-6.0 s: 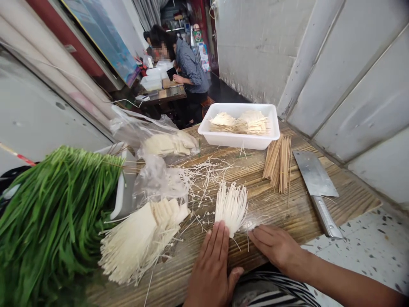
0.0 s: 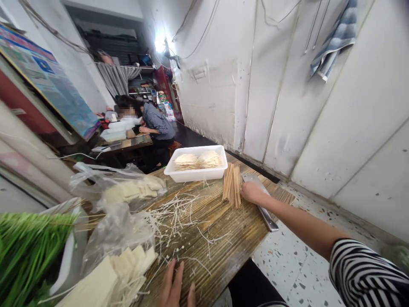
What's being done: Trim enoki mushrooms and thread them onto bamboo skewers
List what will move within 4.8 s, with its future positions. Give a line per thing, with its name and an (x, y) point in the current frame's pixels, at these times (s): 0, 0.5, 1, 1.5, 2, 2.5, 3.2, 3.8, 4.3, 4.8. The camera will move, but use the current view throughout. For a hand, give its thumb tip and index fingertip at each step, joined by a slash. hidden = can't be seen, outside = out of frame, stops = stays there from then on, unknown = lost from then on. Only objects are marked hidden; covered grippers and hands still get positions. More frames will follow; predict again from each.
enoki mushroom bunch: hidden hidden hidden hidden hidden hidden hidden (86, 306) (86, 306) (86, 298)
bamboo skewer: hidden hidden (242, 198) (229, 250) (222, 250) (216, 238) (216, 234) stops
right hand: (240, 193)/(242, 188) (237, 187)/(238, 183) (233, 179)/(235, 176) (221, 220)/(222, 224) (216, 240)/(210, 243) (215, 234)/(210, 237) (216, 234)/(205, 229) stops

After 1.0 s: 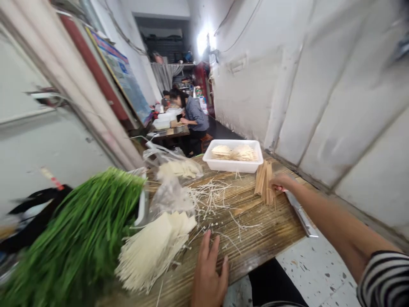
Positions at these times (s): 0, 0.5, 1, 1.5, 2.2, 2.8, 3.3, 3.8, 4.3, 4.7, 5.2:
enoki mushroom bunch: hidden hidden hidden hidden hidden (153, 243) (153, 242) (152, 237) (148, 225) (89, 250) (165, 276)
bamboo skewer: (274, 196) (261, 239) (253, 237) (247, 226) (247, 222) (248, 223) (249, 223) (249, 220) (253, 221) (246, 222) (254, 213)
left hand: (220, 258)/(219, 237) (192, 243)/(181, 224) (178, 228)/(165, 212) (176, 226)/(164, 213) (174, 227)/(166, 213) (169, 224)/(166, 212) (169, 226)/(167, 208) (161, 228)/(166, 212) (153, 222)/(158, 212) (79, 237)/(86, 225) (151, 245)/(157, 229)
right hand: (267, 176)/(269, 173) (255, 211)/(255, 214) (247, 228)/(241, 228) (246, 222)/(241, 223) (248, 223)/(237, 215) (249, 223)/(238, 216) (249, 222)/(238, 217) (250, 223)/(238, 216) (252, 223)/(241, 213) (244, 224)/(234, 217) (236, 220)/(220, 221)

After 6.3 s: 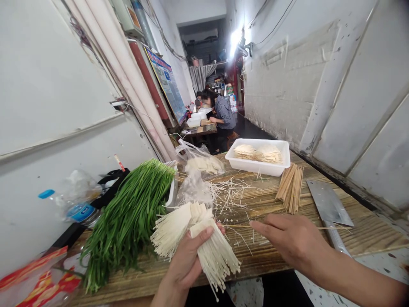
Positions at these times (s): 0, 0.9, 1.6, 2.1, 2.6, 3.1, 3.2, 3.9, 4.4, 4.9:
bamboo skewer: (288, 227) (290, 227) (293, 230) (294, 230) (294, 230) (295, 229) stops
left hand: (214, 228)/(215, 223) (217, 228)/(219, 225) (218, 228)/(220, 227) stops
right hand: (270, 231)/(251, 226) (272, 232)/(253, 228) (273, 233)/(256, 229) (277, 233)/(257, 229) (276, 233)/(259, 230) (276, 234)/(259, 230) (275, 234)/(259, 229) (279, 235)/(260, 228) (277, 235)/(259, 228) (280, 234)/(262, 231)

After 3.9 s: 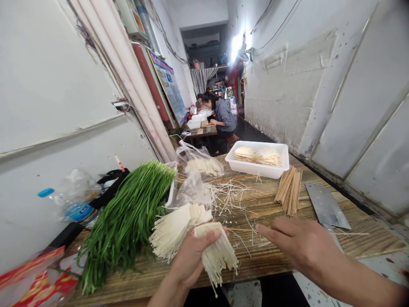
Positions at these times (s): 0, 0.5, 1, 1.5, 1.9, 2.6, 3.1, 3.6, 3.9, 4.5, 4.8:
enoki mushroom bunch: (216, 252) (216, 252) (216, 251) (216, 251) (217, 251) (221, 251) (223, 251) (224, 249) (223, 244) (224, 240) (229, 243)
bamboo skewer: (297, 232) (296, 232) (296, 232) (297, 232) (297, 232) (293, 230) (293, 230) (285, 226) (281, 224) stops
left hand: (221, 230)/(224, 229) (221, 230)/(224, 230) (221, 230)/(223, 228) (222, 230)/(224, 229) (222, 231)/(225, 229) (227, 233)/(230, 232) (231, 234)/(233, 232) (233, 233)/(234, 230) (231, 227)/(232, 223) (229, 226)/(231, 219) (235, 230)/(237, 223)
right hand: (278, 236)/(259, 229) (276, 236)/(258, 229) (279, 236)/(261, 232) (279, 236)/(259, 230) (281, 236)/(260, 231) (278, 232)/(260, 230) (275, 231)/(261, 233) (268, 230)/(255, 233) (262, 225)/(248, 226) stops

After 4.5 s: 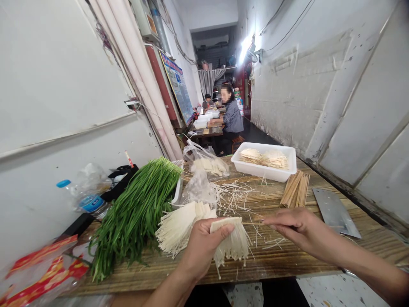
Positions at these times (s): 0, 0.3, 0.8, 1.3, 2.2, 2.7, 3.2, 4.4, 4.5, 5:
enoki mushroom bunch: (230, 239) (236, 242) (240, 246) (254, 286) outside (263, 305) (262, 306) (258, 301) (260, 303) (265, 306)
bamboo skewer: (288, 224) (289, 227) (290, 236) (293, 280) (303, 302) (297, 285) stops
left hand: (235, 225)/(238, 219) (241, 230)/(244, 223) (236, 237)/(237, 228) (251, 276)/(253, 271) outside/(268, 303) (256, 288)/(255, 276) (256, 288)/(260, 286) (257, 281)/(262, 274) (259, 284)/(264, 278) (265, 292)/(271, 288)
right hand: (271, 226)/(258, 225) (271, 227)/(257, 227) (279, 237)/(268, 240) (291, 290)/(269, 284) (295, 304)/outside (287, 293)/(276, 301) (287, 294)/outside (289, 286)/(282, 297) (290, 289)/(283, 300) (282, 291)/outside

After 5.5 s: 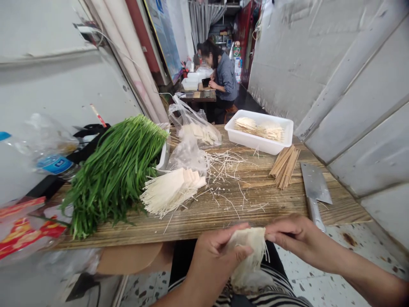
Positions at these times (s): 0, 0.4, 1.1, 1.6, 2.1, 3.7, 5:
enoki mushroom bunch: (249, 253) (260, 156) (245, 182) (246, 181) (245, 181) (254, 135) hidden
bamboo skewer: (281, 235) (277, 164) (256, 204) (255, 206) (254, 204) (277, 129) hidden
left hand: (249, 243)/(247, 222) (221, 193)/(214, 178) (241, 213)/(243, 191) stops
right hand: (266, 236)/(269, 249) (273, 167)/(265, 165) (263, 209)/(258, 206) (264, 215)/(257, 209) (257, 210)/(252, 206) (280, 132)/(274, 137) (295, 163)/(297, 161)

